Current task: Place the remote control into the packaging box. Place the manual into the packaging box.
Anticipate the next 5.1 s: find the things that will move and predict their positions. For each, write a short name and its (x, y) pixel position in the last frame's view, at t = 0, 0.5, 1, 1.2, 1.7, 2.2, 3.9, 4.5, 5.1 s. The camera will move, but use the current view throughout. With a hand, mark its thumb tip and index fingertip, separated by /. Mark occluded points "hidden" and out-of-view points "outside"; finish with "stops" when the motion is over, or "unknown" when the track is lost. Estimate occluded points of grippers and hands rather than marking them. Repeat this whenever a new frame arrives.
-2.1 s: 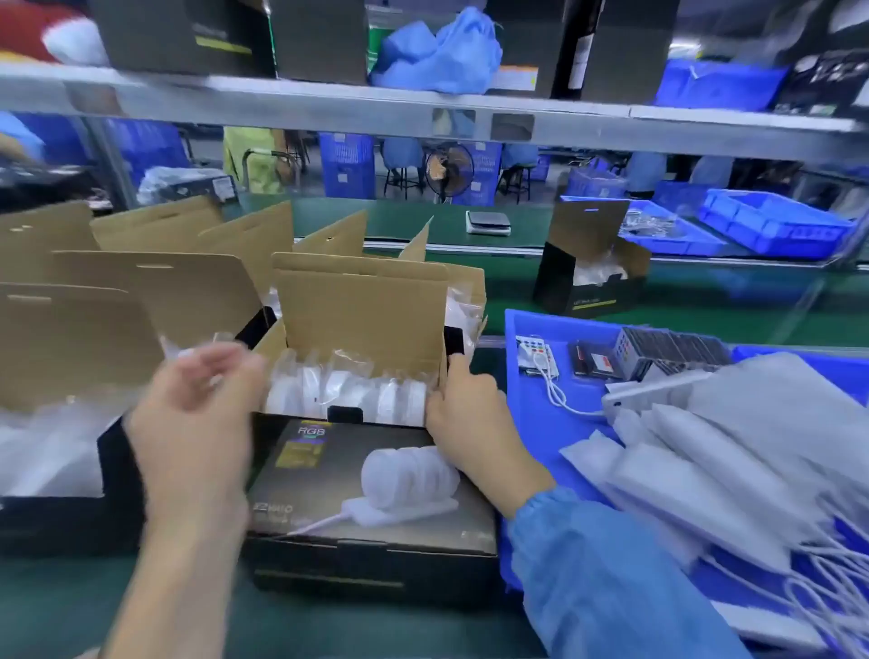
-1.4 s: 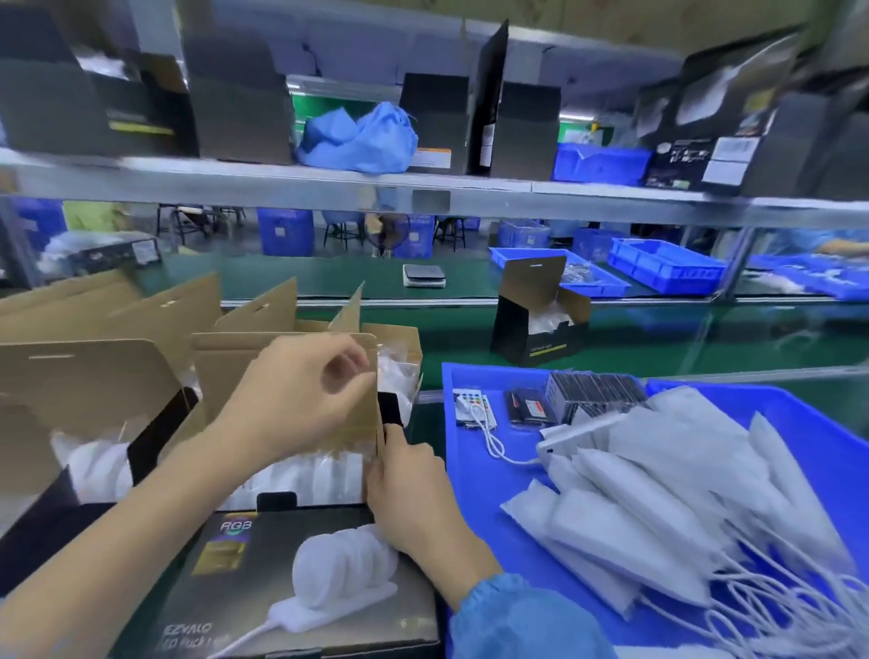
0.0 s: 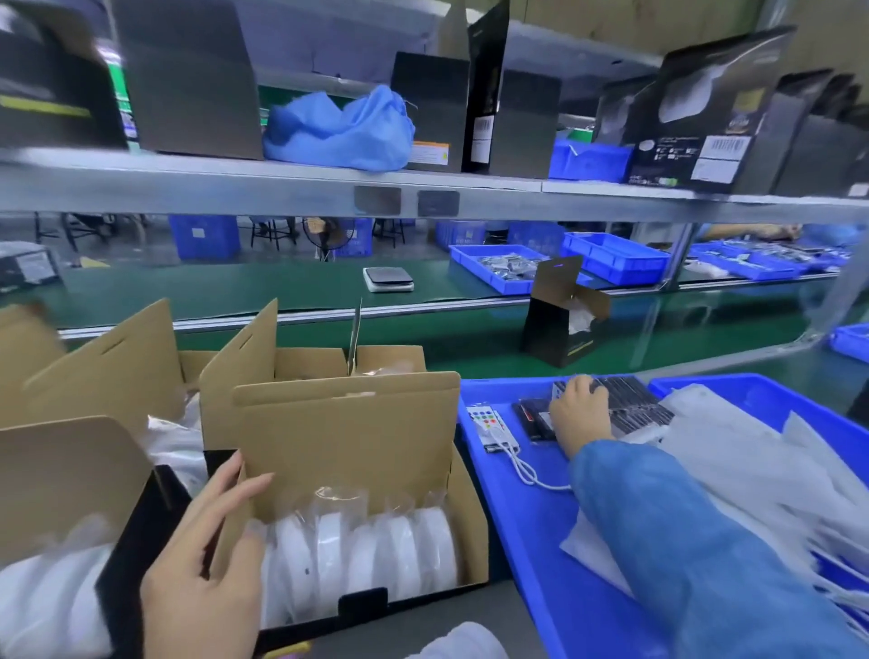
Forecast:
black puck light box with cardboard lid: (434, 639) (434, 639) (434, 639) (434, 639) (434, 639) (434, 639) outside hidden hidden
bagged remote control: (538, 416) (534, 417) (340, 472) (301, 492) (310, 522) (385, 509) (419, 508) stops
left hand: (258, 528)/(274, 479) (252, 527)/(275, 486) (247, 522)/(262, 474) (240, 516)/(252, 463) (241, 526)/(246, 458) (253, 519)/(257, 463) (239, 520)/(262, 493) unknown
right hand: (568, 408)/(567, 405) (567, 408)/(564, 404) (389, 459)/(349, 436) (353, 469)/(327, 459) (351, 501)/(328, 488) (432, 467)/(424, 485) outside unknown

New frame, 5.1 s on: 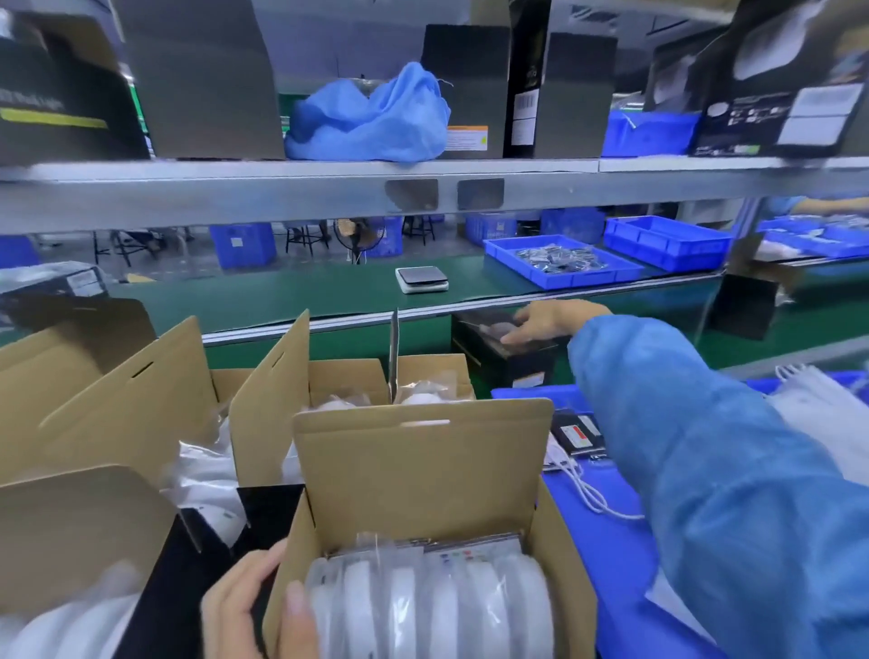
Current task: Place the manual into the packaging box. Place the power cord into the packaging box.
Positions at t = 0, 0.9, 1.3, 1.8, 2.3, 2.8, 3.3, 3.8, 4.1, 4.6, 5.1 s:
black puck light box with cardboard lid: hidden (429, 577) (438, 583) outside stops
foam-wrapped charging base with cord: hidden outside (863, 586) outside (622, 629) outside outside outside outside outside outside

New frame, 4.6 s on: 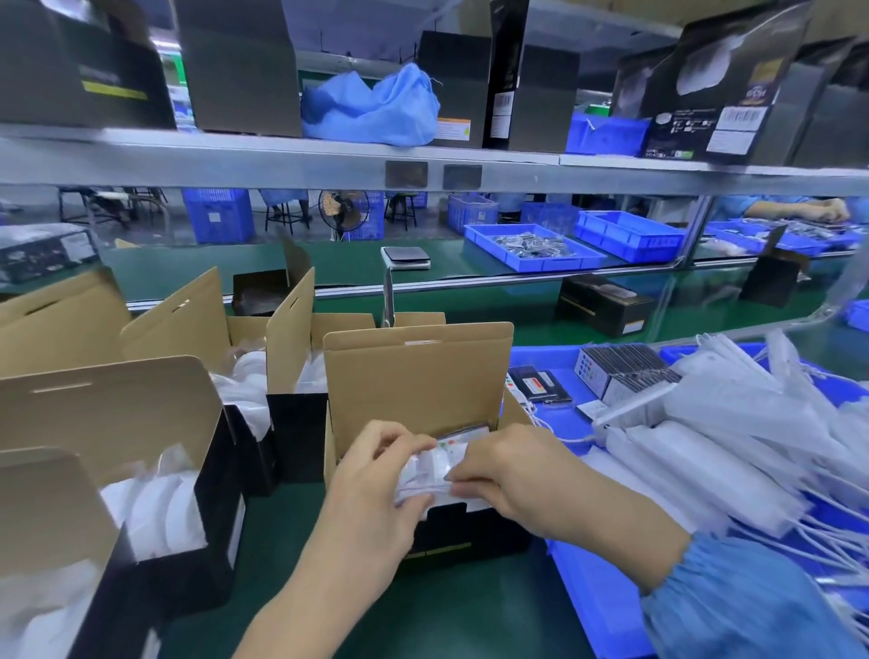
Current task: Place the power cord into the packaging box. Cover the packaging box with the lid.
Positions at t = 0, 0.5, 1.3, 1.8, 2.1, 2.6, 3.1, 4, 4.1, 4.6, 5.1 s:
black puck light box with cardboard lid: (425, 455) (425, 455) (439, 455) (439, 460) (438, 454) (433, 476) (432, 470) (438, 488) (439, 488) (441, 489) (434, 485)
left hand: (423, 503)/(437, 458) (377, 486)/(400, 529) (356, 481)/(346, 409) (390, 468)/(400, 431) (398, 467)/(336, 371) (405, 475)/(345, 376) (427, 475)/(345, 379) (394, 480)/(388, 454) (400, 488)/(391, 458) (403, 506)/(394, 446) (403, 490)/(400, 453)
right hand: (449, 472)/(461, 480) (491, 457)/(480, 462) (472, 519)/(435, 486) (432, 522)/(433, 476) (460, 520)/(480, 397) (458, 511)/(462, 421) (469, 505)/(483, 493) (520, 459)/(521, 429) (518, 467)/(507, 440) (515, 489)/(504, 433) (507, 477)/(504, 446)

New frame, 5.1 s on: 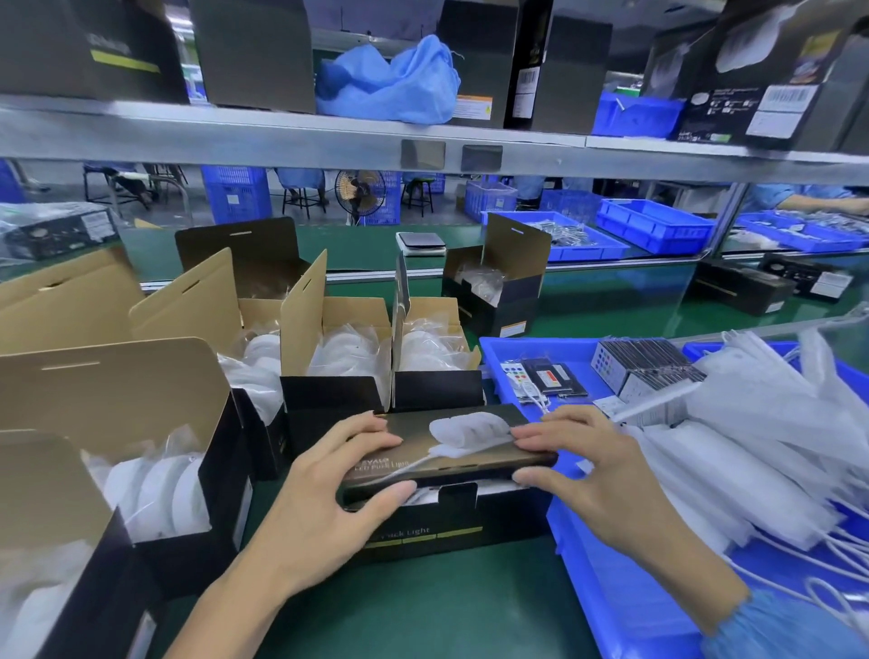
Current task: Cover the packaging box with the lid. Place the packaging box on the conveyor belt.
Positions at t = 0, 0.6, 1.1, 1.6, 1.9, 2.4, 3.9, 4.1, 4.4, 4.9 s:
black puck light box with cardboard lid: (441, 482) (443, 478) (444, 476) (445, 473) (443, 473) (442, 476) hidden (614, 290) stops
left hand: (409, 484)/(407, 445) (409, 490)/(419, 454) (413, 496)/(416, 460) (413, 495)/(417, 458) (413, 496)/(417, 459) (420, 502)/(421, 466) unknown
right hand: (517, 474)/(516, 443) (520, 502)/(513, 468) (460, 491)/(456, 477) (468, 488)/(467, 500) (464, 491)/(477, 514) (460, 519)/(436, 421) unknown

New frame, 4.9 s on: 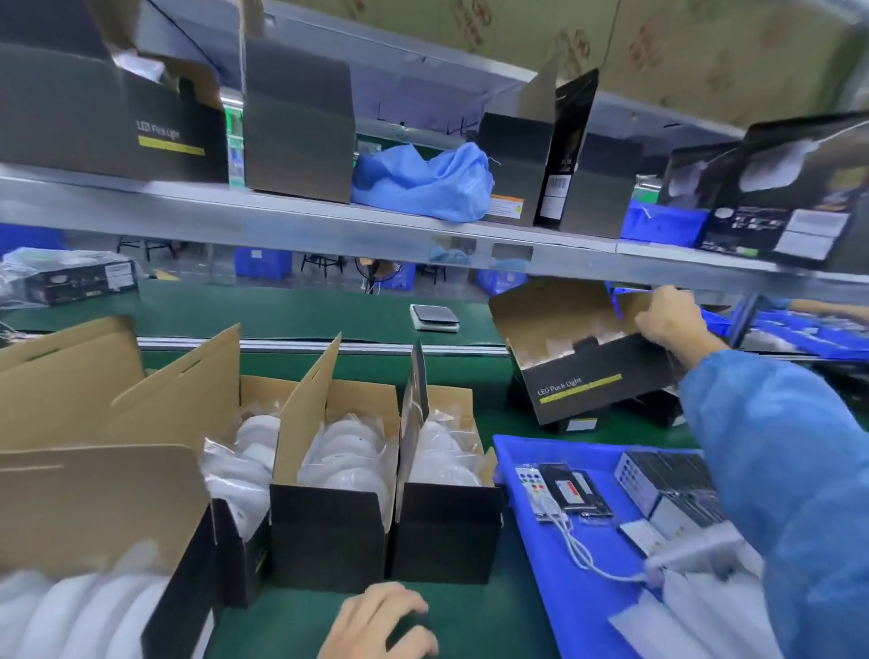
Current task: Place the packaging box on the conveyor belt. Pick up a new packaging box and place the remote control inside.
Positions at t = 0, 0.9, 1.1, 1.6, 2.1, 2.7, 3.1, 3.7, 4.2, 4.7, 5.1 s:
black puck light box with cardboard lid: hidden (563, 591) outside outside (449, 623) (460, 644) (433, 640) (439, 633) (442, 637) (444, 639) (448, 642)
bagged remote control: (576, 496) (576, 496) (576, 496) (576, 496) (554, 479) (569, 386) (367, 541) (415, 500) (467, 556) (450, 574) (451, 578)

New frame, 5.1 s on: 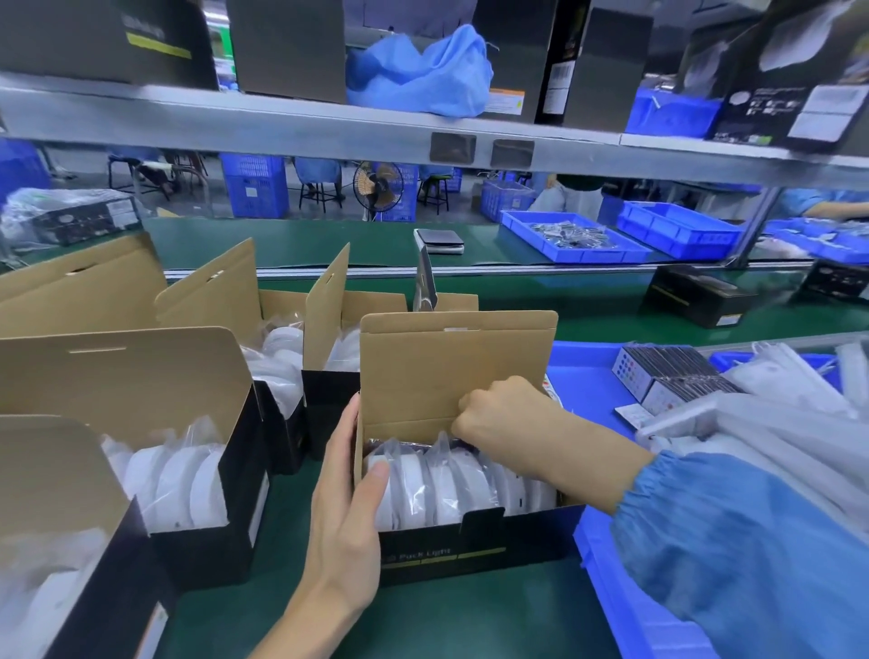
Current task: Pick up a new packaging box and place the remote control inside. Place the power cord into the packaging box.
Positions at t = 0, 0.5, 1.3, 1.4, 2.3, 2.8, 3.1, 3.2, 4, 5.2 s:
black puck light box with cardboard lid: (462, 462) (467, 462) (477, 467) (476, 466) (478, 470) (491, 466) stops
white charging base with cord: (679, 419) (679, 419) (673, 422) (669, 421) (693, 369) (761, 345) (674, 307) (633, 334) (646, 375) (651, 396)
white foam sleeve: hidden hidden (803, 436) (810, 433) (735, 435) (757, 423) (606, 381) (582, 405) (545, 441) (568, 550)
left hand: (384, 456)/(362, 391) (394, 478)/(373, 411) (381, 465)/(378, 413) (382, 466)/(377, 414) (385, 461)/(381, 413) (410, 463)/(367, 398) (671, 385)/(611, 353) (665, 366)/(631, 348) (557, 387)/(578, 393) (616, 493)/(586, 446)
right hand: (489, 421)/(478, 434) (521, 482)/(528, 493) (687, 426)/(668, 411) (679, 423)/(665, 410) (693, 369)/(700, 367) (755, 351)/(770, 347) (660, 311)/(645, 288) (623, 338)/(608, 310) (664, 368)/(631, 333) (643, 422)/(649, 358)

